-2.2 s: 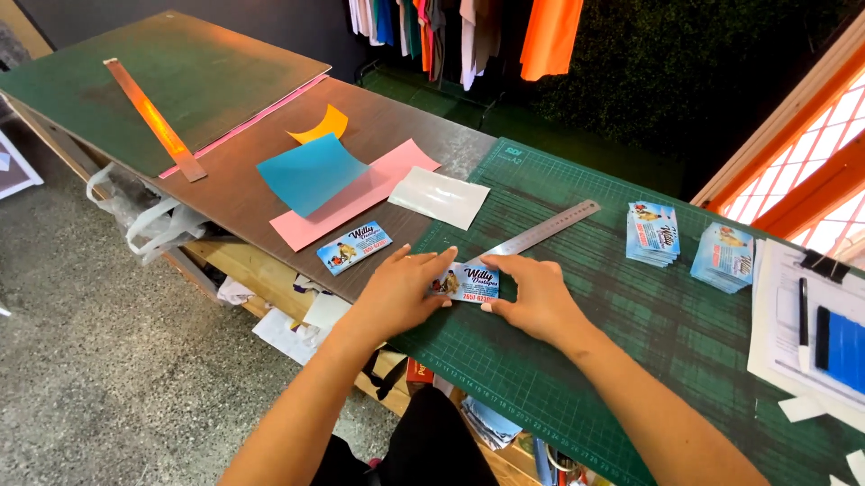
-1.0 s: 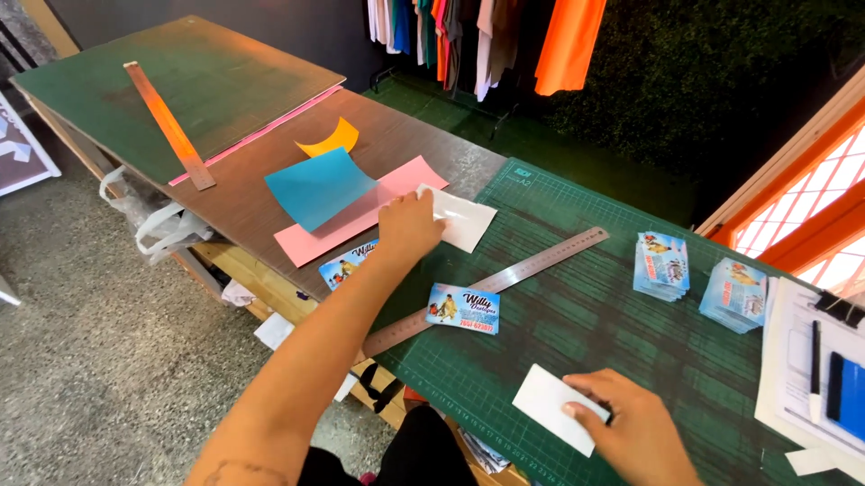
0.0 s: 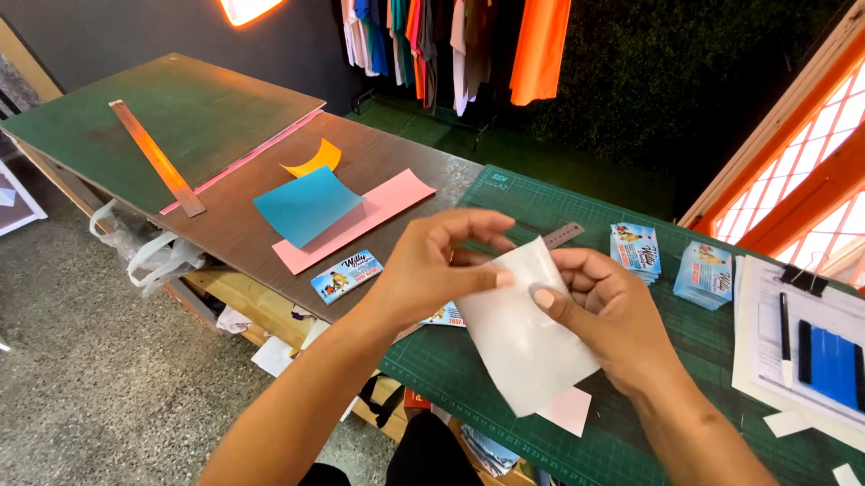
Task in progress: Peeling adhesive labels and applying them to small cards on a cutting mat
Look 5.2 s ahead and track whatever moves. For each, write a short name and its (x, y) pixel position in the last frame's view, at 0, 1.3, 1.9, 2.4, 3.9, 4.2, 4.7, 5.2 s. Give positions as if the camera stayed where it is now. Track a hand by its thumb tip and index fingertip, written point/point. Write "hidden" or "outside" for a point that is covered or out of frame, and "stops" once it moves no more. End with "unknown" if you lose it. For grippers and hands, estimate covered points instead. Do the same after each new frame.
white adhesive sheet strip: (527, 328) (547, 337) (585, 447) (627, 477) (721, 477) stops
small black magnet strip: hidden hidden hidden (647, 466) outside outside outside outside
left hand: (508, 284)/(508, 229) (436, 234)/(396, 211) (559, 421)/(573, 438) (622, 440)/(614, 468) outside outside/(661, 469) outside outside
right hand: (535, 294)/(547, 253) (553, 316)/(548, 291) (595, 425)/(582, 414) (651, 477)/(648, 464) outside outside outside outside

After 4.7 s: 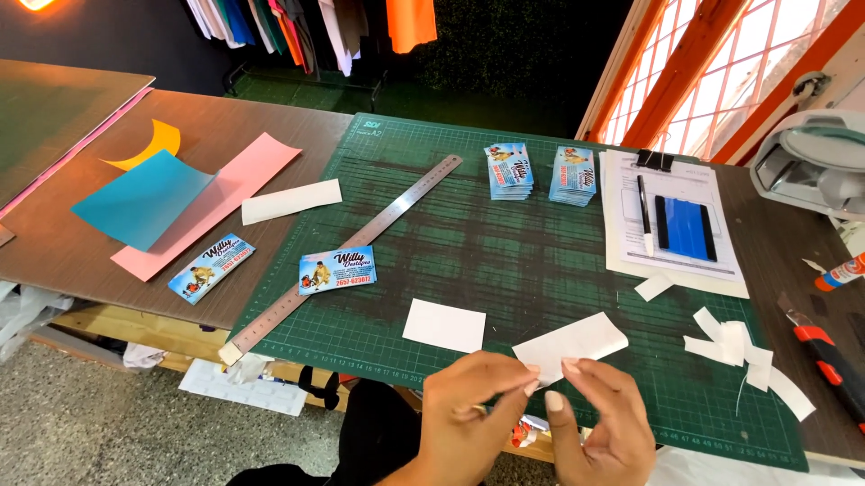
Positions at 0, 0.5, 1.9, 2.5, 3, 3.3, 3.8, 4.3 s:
small black magnet strip: (537, 386) (536, 404) (538, 403) (537, 400) (537, 395) (533, 412) (497, 377) (452, 327)
white backing paper scrap: hidden hidden (533, 433) (532, 428) (538, 433) (536, 442) (688, 354) hidden
left hand: (533, 383)/(538, 377) (540, 397)/(543, 382) (534, 396)/(537, 390) (538, 407)/(534, 386) (532, 403)/(530, 389) (521, 387)/(511, 377) (485, 367)/(486, 368) (420, 328)/(423, 299)
right hand: (551, 392)/(564, 371) (551, 397)/(546, 385) (552, 396)/(544, 399) (542, 394)/(545, 375) (550, 395)/(543, 402) (574, 428)/(568, 425) (667, 353)/(669, 332) (478, 335)/(476, 337)

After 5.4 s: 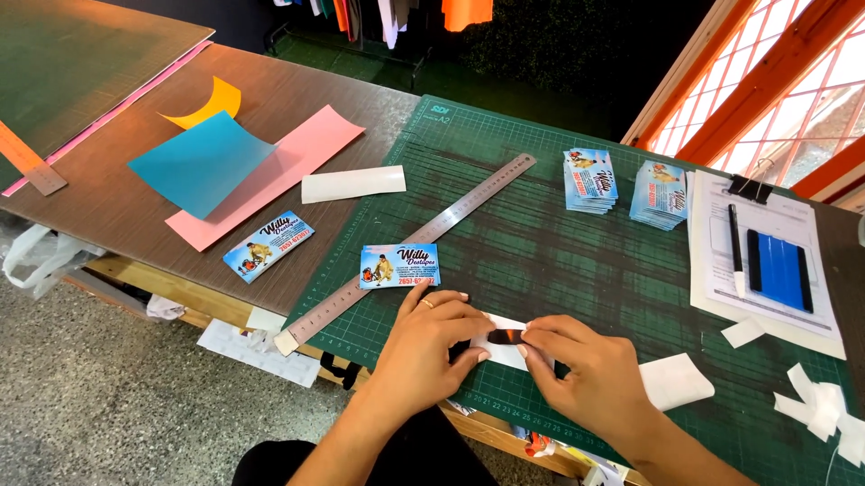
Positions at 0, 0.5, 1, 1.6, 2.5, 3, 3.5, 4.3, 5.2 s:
blue printed business card: (503, 342) (503, 342) (503, 342) (503, 342) (527, 345) (604, 189) (634, 191) (689, 195) (689, 195)
blue printed business card: (400, 265) (400, 265) (400, 265) (400, 265) (400, 265) (401, 260) (407, 262) (525, 348) (537, 361)
white adhesive sheet strip: (668, 383) (668, 383) (668, 383) (668, 383) (668, 383) (668, 383) (668, 383) (668, 383) (683, 443)
left hand: (484, 353)/(494, 331) (486, 349)/(489, 348) (485, 349)/(490, 350) (485, 351)/(493, 341) (487, 363)/(485, 353) (429, 302)/(431, 269) (398, 272)/(413, 261) (574, 415)/(583, 404) (597, 438)/(623, 454)
right hand: (525, 345)/(522, 343) (528, 346)/(526, 348) (518, 366)/(520, 327) (458, 445)/(515, 339) (541, 341)/(553, 335) (617, 202)/(628, 176) (610, 142)/(626, 132) (548, 311)/(529, 291) (677, 470)/(641, 443)

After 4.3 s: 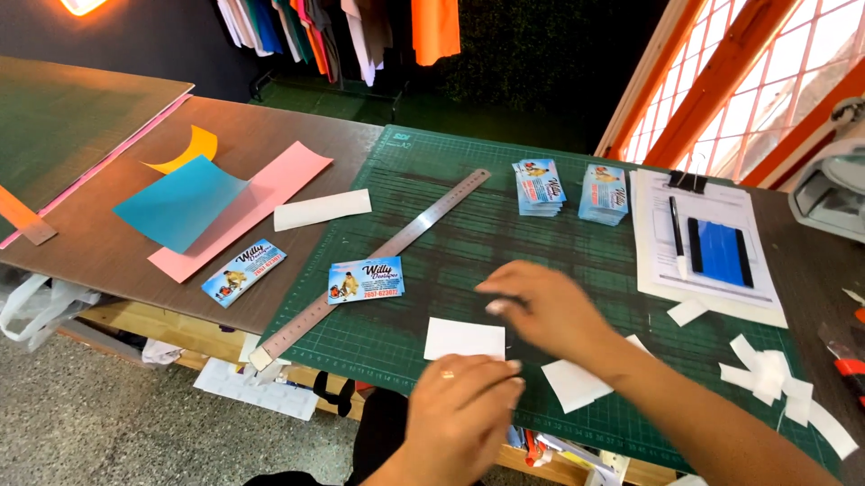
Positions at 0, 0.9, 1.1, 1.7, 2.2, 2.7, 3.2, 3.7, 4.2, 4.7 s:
white adhesive sheet strip: (585, 379) (608, 409) (612, 414) (612, 419) (627, 411) (641, 403) (654, 396) stops
black magnet piece: hidden hidden hidden hidden (554, 467) (520, 382) (559, 439) (564, 480) outside outside
left hand: (510, 395)/(518, 384) (541, 418)/(565, 430) (556, 424)/(570, 433) (569, 441)/(560, 451) (584, 454)/(571, 478) (515, 368)/(526, 370) (565, 435)/(544, 433) (570, 474)/(552, 472) outside outside
right hand: (498, 309)/(481, 292) (620, 442)/(587, 421) (612, 441)/(591, 423) (599, 451)/(584, 427) (612, 447)/(599, 456) (632, 380)/(621, 378) (583, 444)/(565, 428) (570, 479)/(561, 472) outside outside

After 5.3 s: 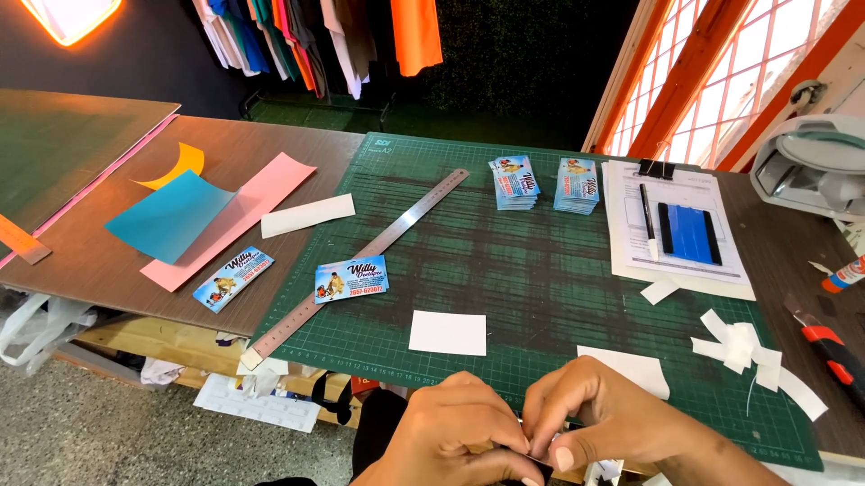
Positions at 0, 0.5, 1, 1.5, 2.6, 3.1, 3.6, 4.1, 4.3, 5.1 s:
black magnet piece: (537, 467) (532, 425) (523, 357) (540, 350) (384, 294) hidden hidden hidden hidden hidden
white backing paper scrap: hidden (547, 445) (577, 338) hidden hidden hidden hidden hidden hidden hidden
left hand: (546, 470)/(529, 464) (541, 431)/(521, 423) (504, 343)/(520, 354) (520, 336)/(531, 328) (379, 270)/(389, 272) (364, 316)/(379, 309) (421, 346)/(422, 319) stops
right hand: (551, 458)/(536, 458) (530, 410)/(522, 422) (596, 328)/(583, 322) (746, 318)/(727, 307) (558, 397)/(579, 384) (517, 316)/(477, 322) (518, 312)/(470, 327) (516, 308)/(464, 329) stops

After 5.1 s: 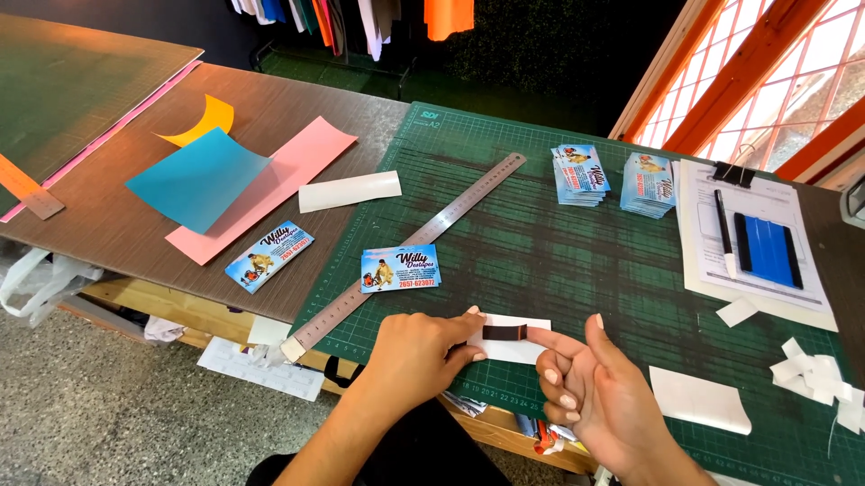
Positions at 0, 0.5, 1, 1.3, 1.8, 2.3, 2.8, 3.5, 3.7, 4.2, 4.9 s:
blue printed business card: (511, 339) (511, 339) (511, 339) (511, 339) (511, 339) (511, 339) (511, 339) (475, 348) (522, 288) (608, 176) (591, 171)
black magnet piece: hidden hidden hidden hidden hidden hidden hidden hidden hidden (383, 323) (522, 292)
left hand: (480, 350)/(482, 316) (480, 349)/(486, 321) (478, 348)/(484, 331) (479, 351)/(473, 344) (478, 353)/(479, 340) (467, 357)/(479, 349) (476, 352)/(479, 337) (400, 290)/(411, 275) (403, 289)/(415, 274) (383, 317)/(414, 272) (513, 305)/(494, 263)
right hand: (596, 316)/(523, 334) (595, 314)/(522, 336) (597, 316)/(524, 334) (596, 316)/(523, 336) (584, 325)/(525, 339) (484, 418)/(534, 319) (494, 402)/(559, 319) (439, 403)/(451, 351) (570, 327)/(584, 311) (624, 177)/(636, 169) (561, 243)/(553, 234)

